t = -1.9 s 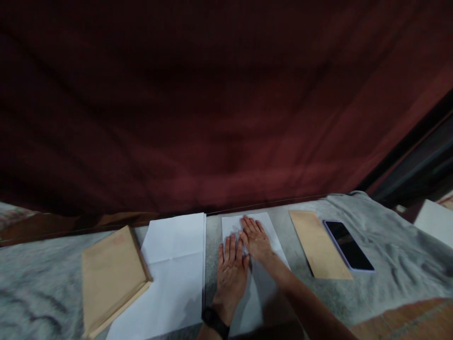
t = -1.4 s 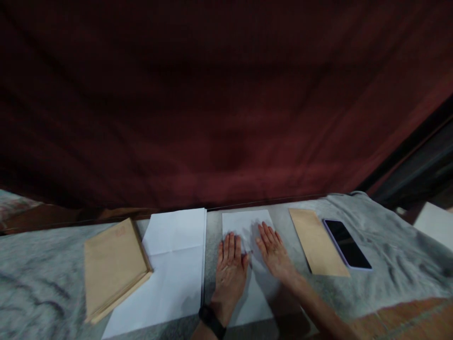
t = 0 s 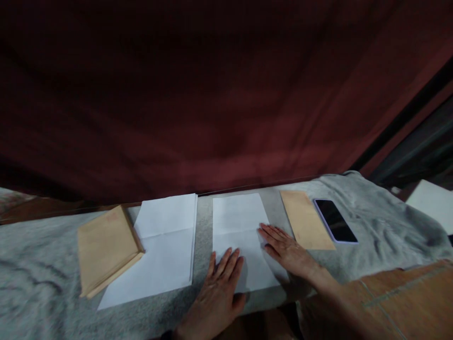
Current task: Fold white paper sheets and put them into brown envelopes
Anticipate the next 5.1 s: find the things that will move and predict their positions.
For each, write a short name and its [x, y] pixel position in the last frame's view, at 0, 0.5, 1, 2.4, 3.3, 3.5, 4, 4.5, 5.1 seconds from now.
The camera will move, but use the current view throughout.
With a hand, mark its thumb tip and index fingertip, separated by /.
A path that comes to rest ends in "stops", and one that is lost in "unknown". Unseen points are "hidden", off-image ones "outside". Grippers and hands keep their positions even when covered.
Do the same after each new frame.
white paper sheet: [243, 235] [244, 235] [244, 227] [243, 232] [242, 232] [242, 232] [241, 227] [262, 204] [244, 232]
left hand: [238, 295]/[246, 261] [221, 289]/[240, 265] [221, 242]/[217, 229] [239, 245]/[237, 227] [225, 236]/[218, 223] [219, 230]/[210, 221] [224, 232]/[221, 227] [222, 223]/[218, 215] [225, 235]/[226, 225]
right hand: [266, 248]/[258, 232] [282, 247]/[263, 234] [272, 234]/[268, 239] [252, 230]/[250, 218] [253, 231]/[256, 215] [254, 230]/[257, 216] [243, 243]/[241, 221] [272, 205]/[265, 205] [269, 214]/[269, 212]

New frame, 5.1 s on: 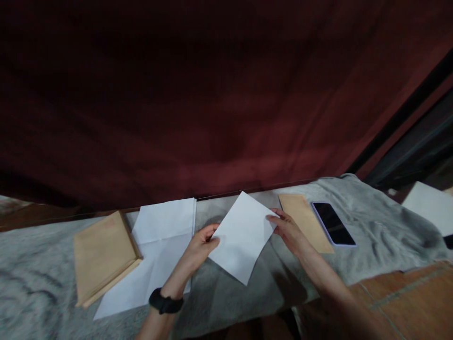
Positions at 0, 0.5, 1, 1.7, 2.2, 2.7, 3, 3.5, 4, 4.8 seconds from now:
left hand: [224, 240]/[224, 230] [217, 226]/[213, 213] [247, 256]/[244, 236] [240, 254]/[239, 234] [234, 248]/[230, 231] [238, 243]/[234, 226] [235, 242]/[231, 226] [232, 243]/[231, 226] [233, 242]/[225, 226] [235, 241]/[222, 226]
right hand: [267, 218]/[267, 216] [268, 249]/[271, 248] [272, 251]/[281, 257] [245, 244]/[241, 227] [249, 241]/[251, 223] [250, 240]/[251, 223] [252, 236]/[255, 221] [239, 243]/[237, 228] [251, 236]/[252, 221] [255, 234]/[257, 220]

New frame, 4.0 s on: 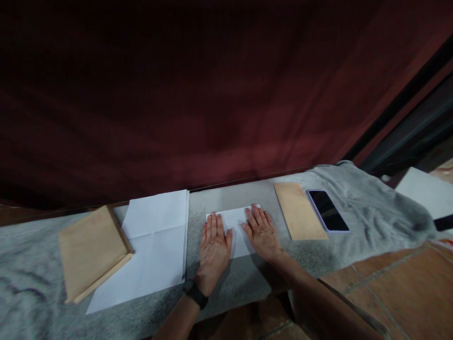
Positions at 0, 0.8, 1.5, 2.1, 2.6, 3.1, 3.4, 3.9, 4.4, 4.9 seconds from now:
left hand: [227, 232]/[219, 217] [229, 231]/[216, 217] [232, 247]/[228, 228] [233, 235]/[236, 217] [227, 230]/[220, 215] [222, 229]/[218, 214] [229, 238]/[230, 220] [222, 235]/[215, 219] [228, 238]/[225, 220] [229, 243]/[225, 224]
right hand: [246, 225]/[247, 211] [250, 224]/[252, 210] [245, 241]/[245, 224] [239, 231]/[238, 218] [245, 224]/[248, 210] [245, 223]/[249, 208] [236, 234]/[236, 218] [249, 229]/[254, 212] [245, 234]/[246, 215] [246, 237]/[248, 218]

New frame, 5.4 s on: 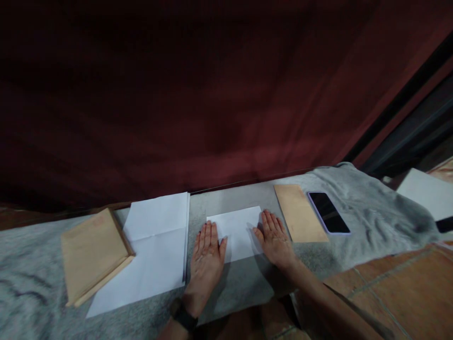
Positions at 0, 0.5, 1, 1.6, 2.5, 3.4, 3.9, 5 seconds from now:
white paper sheet: [237, 234] [237, 234] [237, 235] [235, 235] [241, 215] [237, 234] stops
left hand: [223, 242]/[215, 224] [235, 236]/[238, 218] [219, 231]/[214, 218] [217, 229]/[214, 224] [232, 228]/[230, 220] [236, 240]/[235, 224] [248, 259]/[245, 235] [237, 262]/[247, 247]
right hand: [256, 231]/[263, 214] [238, 229]/[238, 216] [250, 224]/[255, 210] [248, 229]/[249, 211] [266, 212]/[263, 206] [266, 229]/[263, 226] [240, 233]/[235, 223] [238, 235]/[232, 224]

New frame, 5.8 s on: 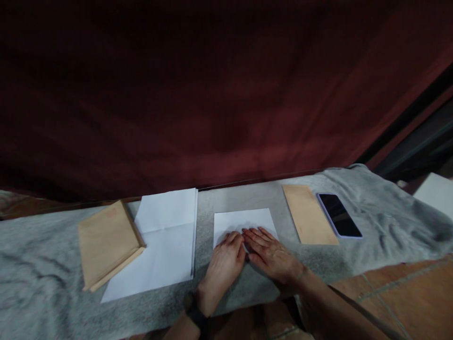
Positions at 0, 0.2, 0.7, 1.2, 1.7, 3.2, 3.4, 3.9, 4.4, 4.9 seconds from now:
left hand: [238, 246]/[245, 243] [239, 241]/[247, 232] [249, 235]/[247, 219] [242, 236]/[244, 218] [235, 234]/[230, 217] [242, 234]/[234, 218] [243, 234]/[234, 218] [243, 236]/[239, 220] [237, 236]/[227, 220] [243, 240]/[246, 220]
right hand: [250, 257]/[241, 238] [250, 269]/[240, 251] [255, 268]/[242, 261] [249, 236]/[246, 220] [251, 234]/[255, 215] [261, 230]/[267, 213] [259, 229]/[265, 210] [251, 237]/[249, 221] [263, 228]/[268, 212] [248, 237]/[243, 220]

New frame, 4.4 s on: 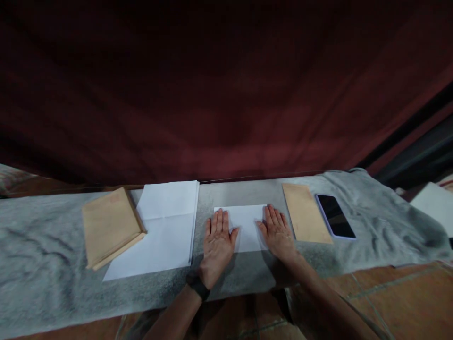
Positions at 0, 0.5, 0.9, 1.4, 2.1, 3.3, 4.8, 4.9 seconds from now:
left hand: [235, 230]/[226, 214] [241, 234]/[244, 215] [234, 229]/[232, 213] [232, 230]/[231, 214] [232, 230]/[231, 213] [236, 238]/[231, 220] [265, 248]/[253, 218] [261, 240]/[252, 217]
right hand: [260, 224]/[266, 208] [245, 231]/[242, 215] [251, 227]/[252, 212] [240, 230]/[239, 214] [245, 269]/[240, 241] [265, 221]/[268, 207] [263, 207]/[261, 207] [265, 205]/[258, 207]

